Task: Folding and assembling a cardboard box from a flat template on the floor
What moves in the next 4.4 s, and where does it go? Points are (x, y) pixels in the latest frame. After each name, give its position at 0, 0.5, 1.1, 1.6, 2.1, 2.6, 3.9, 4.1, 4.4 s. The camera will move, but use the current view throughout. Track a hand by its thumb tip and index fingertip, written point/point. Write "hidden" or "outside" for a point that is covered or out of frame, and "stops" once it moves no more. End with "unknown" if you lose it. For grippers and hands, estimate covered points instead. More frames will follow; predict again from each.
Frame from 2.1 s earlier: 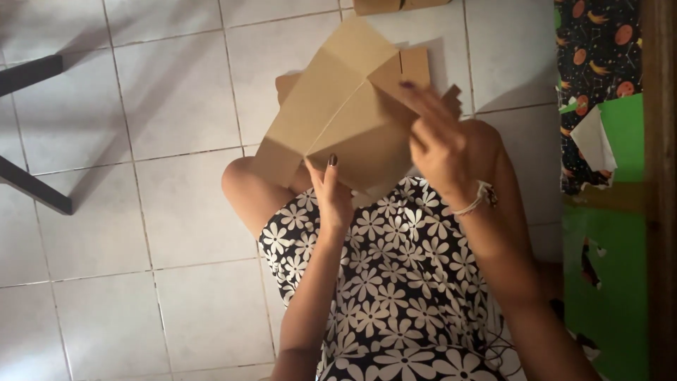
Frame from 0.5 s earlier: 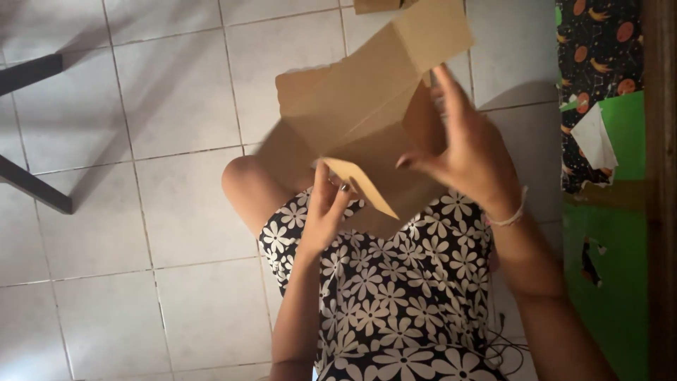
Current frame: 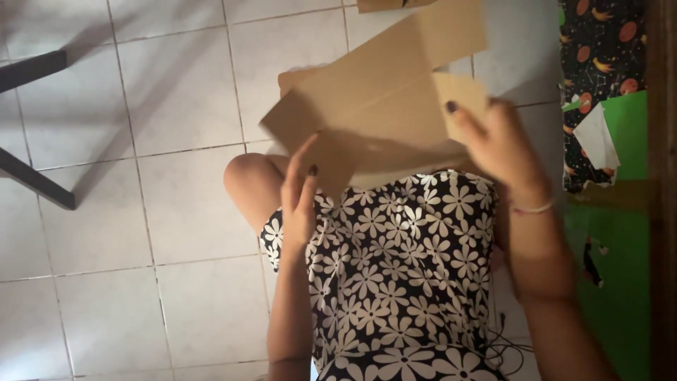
brown cardboard box template: (381, 108) (432, 72) (435, 99) (419, 99) (435, 91) (446, 76) (458, 87) stops
left hand: (317, 177)/(308, 139) (356, 138)/(338, 130) (356, 148)/(353, 122) (367, 157)/(328, 141) (365, 170)/(337, 133) (358, 167)/(351, 132) (342, 182)/(343, 157) (339, 177)/(334, 161) (340, 174)/(334, 158)
right hand: (455, 113)/(462, 131) (523, 122)/(505, 77) (511, 140)/(502, 95) (516, 145)/(494, 102) (502, 143)/(502, 91) (511, 80)/(515, 70) (508, 109)/(526, 71) (537, 70)/(546, 64) (537, 71)/(537, 69)

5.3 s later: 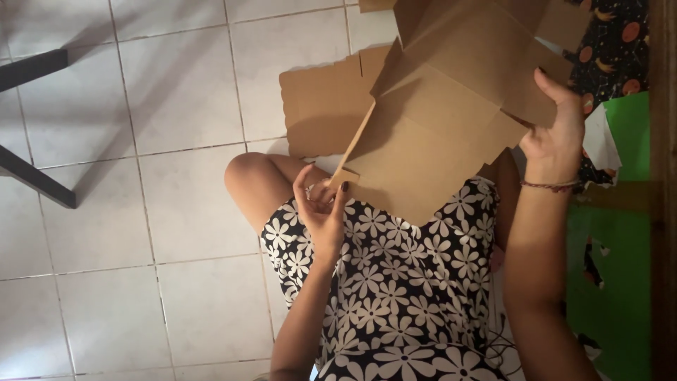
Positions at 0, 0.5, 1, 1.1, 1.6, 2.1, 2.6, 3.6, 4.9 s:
brown cardboard box template: (455, 93) (436, 110) (388, 145) (390, 143) (391, 141) (390, 134) (387, 133) (373, 133) (367, 131)
left hand: (347, 188)/(312, 166) (342, 177)/(334, 179) (359, 182)/(345, 173) (362, 181)/(346, 170) (364, 176)/(340, 162) (355, 173)/(334, 160) (351, 170)/(324, 155) (347, 171)/(342, 145) (363, 183)/(367, 173)
right hand: (538, 73)/(535, 69) (516, 89)/(537, 73) (386, 215)/(384, 194) (393, 201)/(389, 190) (394, 182)/(384, 173) (380, 192)/(377, 172) (385, 186)/(380, 168) (390, 180)/(385, 168) (385, 187)/(380, 176)

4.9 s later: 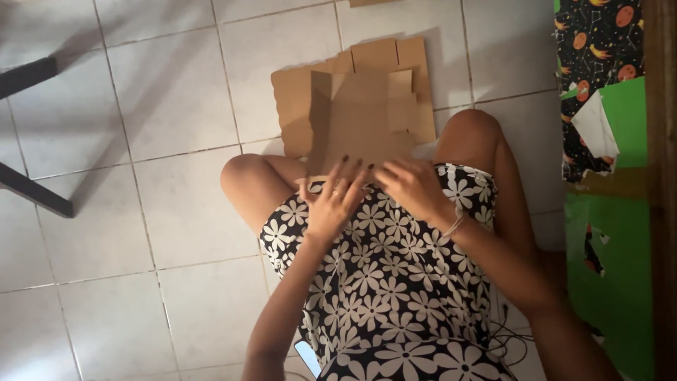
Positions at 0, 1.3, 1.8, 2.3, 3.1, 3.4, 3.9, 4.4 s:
brown cardboard box template: (360, 129) (382, 155) (367, 178) (364, 186) (377, 185) (378, 181) (382, 185) (385, 184)
left hand: (358, 182)/(362, 171) (349, 169)/(340, 175) (314, 159)/(322, 170) (323, 168)/(307, 155) (342, 197)/(332, 200) (354, 204)/(340, 192) (352, 205)/(335, 198) (347, 194)/(340, 199)
right hand: (381, 184)/(375, 173) (359, 173)/(371, 135) (351, 187)/(350, 146) (355, 195)/(356, 155) (363, 199)/(354, 157) (360, 197)/(354, 160) (357, 204)/(348, 177) (365, 193)/(362, 186)

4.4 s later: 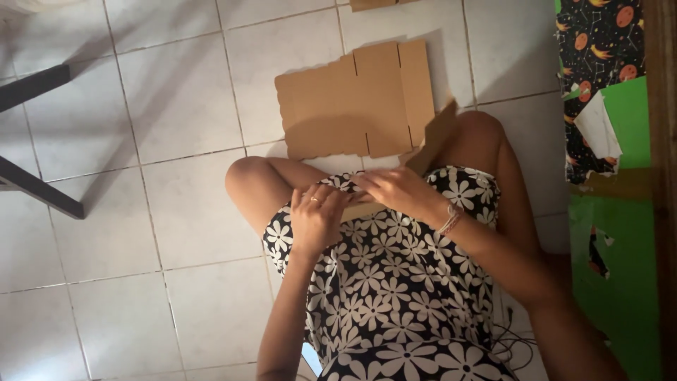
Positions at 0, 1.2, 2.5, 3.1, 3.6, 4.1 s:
brown cardboard box template: (386, 185) (364, 169) (350, 139) (326, 115) (363, 125) (384, 138)
left hand: (348, 195)/(341, 199) (318, 165)/(317, 165) (313, 158)/(320, 154) (402, 174)/(343, 136) (348, 144)/(351, 137) (352, 171)/(327, 135)
right hand: (367, 194)/(364, 187) (366, 165)/(368, 133) (380, 152)/(385, 120) (343, 123)/(347, 118) (387, 162)/(380, 129) (398, 206)/(384, 201)

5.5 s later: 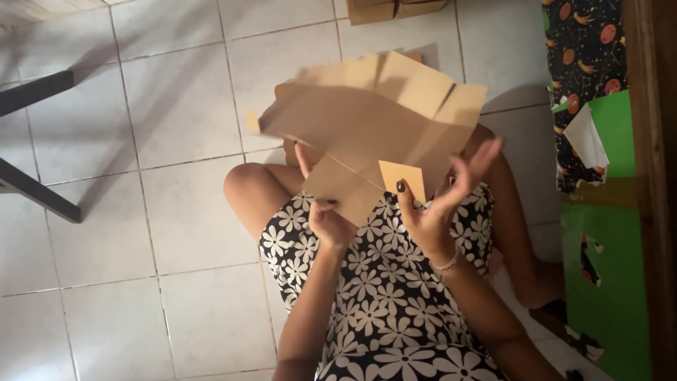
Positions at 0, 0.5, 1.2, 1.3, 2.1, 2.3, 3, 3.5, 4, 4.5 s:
brown cardboard box template: (370, 132) (345, 122) (354, 141) (362, 150) (374, 174) (371, 173) (366, 169) (369, 173) (368, 172) (371, 178)
left hand: (327, 198)/(329, 163) (323, 205)/(313, 173) (297, 184)/(298, 167) (299, 184)/(301, 166) (323, 174)/(329, 174) (347, 179)/(336, 158) (361, 200)/(335, 148) (367, 195)/(329, 151) (375, 190)/(362, 185) (375, 194)/(372, 199)
right hand: (394, 180)/(440, 155) (410, 177)/(437, 152) (438, 156)/(441, 145) (436, 161)/(445, 142) (421, 190)/(427, 189) (401, 200)/(409, 194) (407, 190)/(412, 183) (406, 177)/(412, 171) (409, 170)/(410, 164) (405, 186)/(398, 182)

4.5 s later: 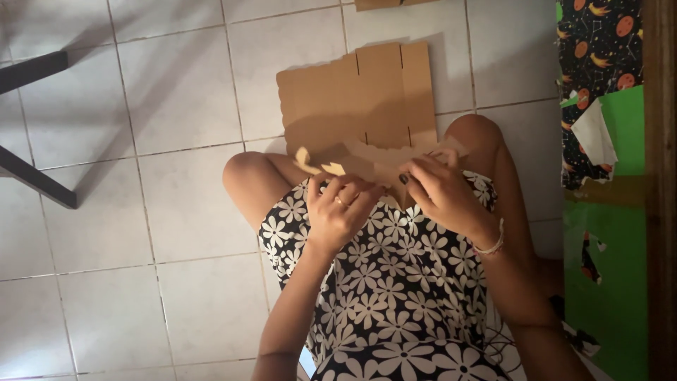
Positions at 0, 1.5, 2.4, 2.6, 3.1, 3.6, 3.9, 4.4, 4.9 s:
brown cardboard box template: (376, 169) (378, 159) (397, 156) (394, 149) (387, 167) (383, 160) (392, 162) (379, 155) (389, 150)
left hand: (379, 185)/(376, 191) (382, 201)/(381, 203) (397, 186)/(391, 193) (401, 191)/(399, 197) (400, 188)/(400, 195) (402, 203)/(399, 211) (401, 199)/(400, 201) (406, 210)/(404, 217) (401, 208)/(401, 210)
right hand: (409, 179)/(402, 174) (410, 184)/(401, 188) (422, 182)/(416, 183) (425, 183)/(416, 184) (429, 185)/(411, 181) (398, 211)/(409, 183) (411, 200)/(417, 179) (412, 199)/(411, 181) (411, 202)/(428, 184)

